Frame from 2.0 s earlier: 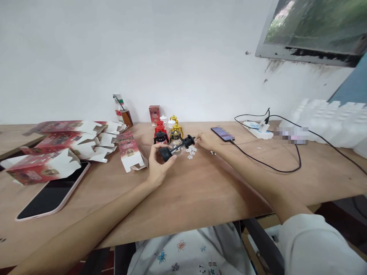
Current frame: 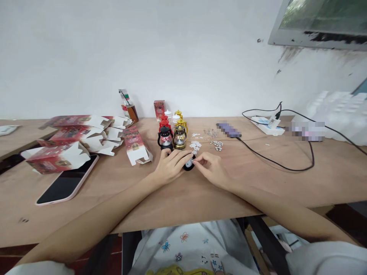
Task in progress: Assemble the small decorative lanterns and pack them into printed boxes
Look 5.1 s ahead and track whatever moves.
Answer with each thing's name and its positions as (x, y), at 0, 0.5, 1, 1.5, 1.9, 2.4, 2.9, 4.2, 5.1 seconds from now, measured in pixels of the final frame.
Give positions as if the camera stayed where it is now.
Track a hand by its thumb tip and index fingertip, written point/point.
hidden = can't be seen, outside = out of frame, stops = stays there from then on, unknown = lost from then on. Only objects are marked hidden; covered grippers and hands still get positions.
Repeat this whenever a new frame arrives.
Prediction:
black mini lantern: (189, 163) (188, 163) (188, 164) (187, 163) (187, 163) (182, 151) (179, 150) (187, 153) (188, 153)
left hand: (188, 164)/(194, 155) (187, 163)/(195, 158) (186, 165)/(195, 160) (188, 165)/(193, 167) (189, 165)/(196, 168) (173, 146)/(173, 148) (170, 147)/(173, 147) (180, 149)/(178, 152) (183, 151)/(179, 152)
right hand: (195, 162)/(195, 166) (192, 163)/(194, 164) (193, 163)/(194, 164) (194, 164)/(194, 165) (194, 164)/(194, 166) (208, 137)/(204, 132) (201, 136)/(202, 131) (202, 142)/(203, 146) unknown

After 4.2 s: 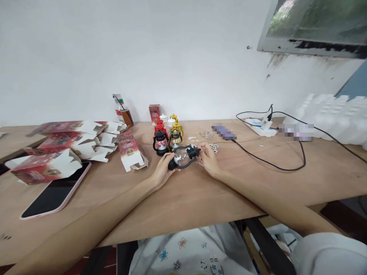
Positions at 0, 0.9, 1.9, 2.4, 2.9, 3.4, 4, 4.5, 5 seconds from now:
black mini lantern: (183, 157) (184, 157) (187, 163) (187, 164) (188, 161) (188, 154) (205, 148) stops
red printed cardboard box: (130, 151) (130, 151) (130, 151) (130, 151) (130, 151) (130, 151) (130, 151) (149, 155) (176, 160)
left hand: (176, 153)/(174, 156) (179, 155)/(175, 156) (186, 167)/(189, 154) (187, 167)/(188, 154) (188, 167)/(188, 154) (189, 163)/(187, 154) (153, 171)/(170, 157) unknown

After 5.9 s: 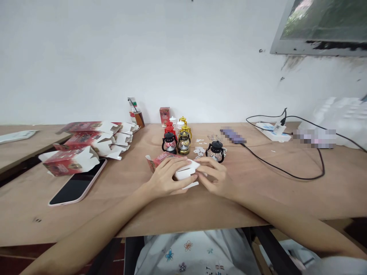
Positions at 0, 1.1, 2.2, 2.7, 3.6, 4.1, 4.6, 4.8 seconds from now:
black mini lantern: (216, 153) (216, 153) (216, 153) (216, 153) (216, 153) (220, 139) (168, 147) (188, 136)
red printed cardboard box: (173, 168) (170, 169) (170, 175) (174, 171) (182, 161) (183, 164) (181, 176) (179, 168)
left hand: (189, 182)/(197, 177) (189, 179)/(196, 171) (187, 182)/(193, 173) (189, 188)/(194, 183) (181, 163)/(170, 143) (187, 169)/(171, 151) (188, 170)/(176, 152) (188, 172)/(169, 152)
right hand: (199, 173)/(194, 174) (199, 169)/(193, 164) (192, 183)/(192, 172) (190, 188)/(191, 164) (198, 165)/(197, 151) (217, 148)/(218, 125) (177, 138)/(174, 123) (189, 126)/(196, 114)

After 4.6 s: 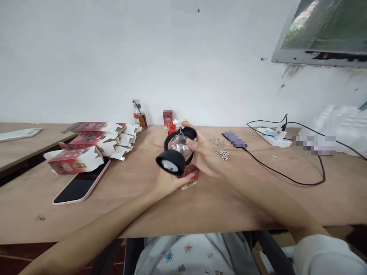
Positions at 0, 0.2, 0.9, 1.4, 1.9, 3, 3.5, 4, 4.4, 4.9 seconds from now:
black mini lantern: (178, 149) (195, 139) (189, 150) (198, 165) (201, 173) hidden hidden hidden hidden hidden
red printed cardboard box: (189, 177) (188, 170) (188, 173) (195, 186) (198, 190) (198, 185) (196, 186) (194, 182) (208, 138) (179, 106)
left hand: (192, 172)/(180, 154) (192, 174)/(173, 154) (192, 174)/(174, 155) (198, 188)/(182, 158) (201, 193)/(184, 151) (197, 191)/(199, 166) (198, 187)/(181, 152) (203, 205)/(198, 165) (208, 220)/(213, 184) (208, 217)/(212, 187)
right hand: (185, 140)/(181, 126) (195, 129)/(201, 117) (186, 161)/(185, 141) (199, 172)/(192, 161) (202, 177)/(196, 174) (199, 176)/(181, 145) (195, 177)/(177, 166) (192, 201)/(175, 167) (207, 146)/(194, 116) (179, 110)/(178, 96)

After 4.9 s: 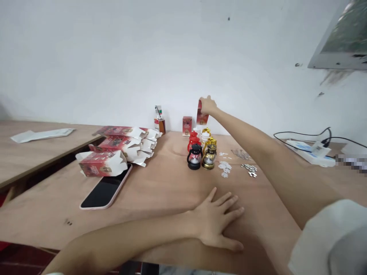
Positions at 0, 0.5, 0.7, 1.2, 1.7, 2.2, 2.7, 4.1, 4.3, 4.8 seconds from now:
red printed cardboard box: (202, 112) (197, 124) (196, 123) (200, 123) stops
bronze mini lantern: (209, 157) (209, 157) (209, 157) (209, 157) (213, 156) (213, 172) (204, 178) (210, 186) (209, 186) (209, 183)
left hand: (245, 250)/(244, 209) (240, 247)/(244, 210) (241, 248)/(243, 211) (244, 249)/(244, 210) (241, 238)/(245, 207) (234, 198)/(223, 172) (215, 185)/(216, 167) (217, 191)/(221, 177) (216, 191)/(220, 177) (212, 188)/(217, 174)
right hand: (202, 116)/(201, 102) (197, 127)/(194, 117) (195, 124)/(192, 116) (190, 114)/(188, 107) (223, 154)/(212, 147) (233, 179)/(228, 167) (253, 169)/(251, 165) (248, 175)/(243, 174) (247, 174)/(243, 173) (240, 179)/(236, 181)

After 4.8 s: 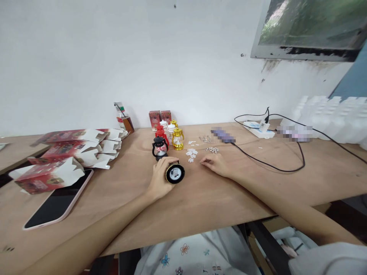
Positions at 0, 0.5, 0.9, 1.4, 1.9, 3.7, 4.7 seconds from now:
left hand: (176, 176)/(178, 162) (179, 176)/(179, 160) (181, 178)/(181, 161) (179, 177)/(180, 161) (179, 178)/(180, 162) (182, 179)/(182, 163) (184, 178)/(183, 164)
right hand: (203, 163)/(200, 165) (194, 164)/(191, 165) (187, 172)/(179, 174) (201, 151)/(199, 151) (209, 159)/(210, 163) (208, 157)/(208, 158) (186, 172)/(188, 172)

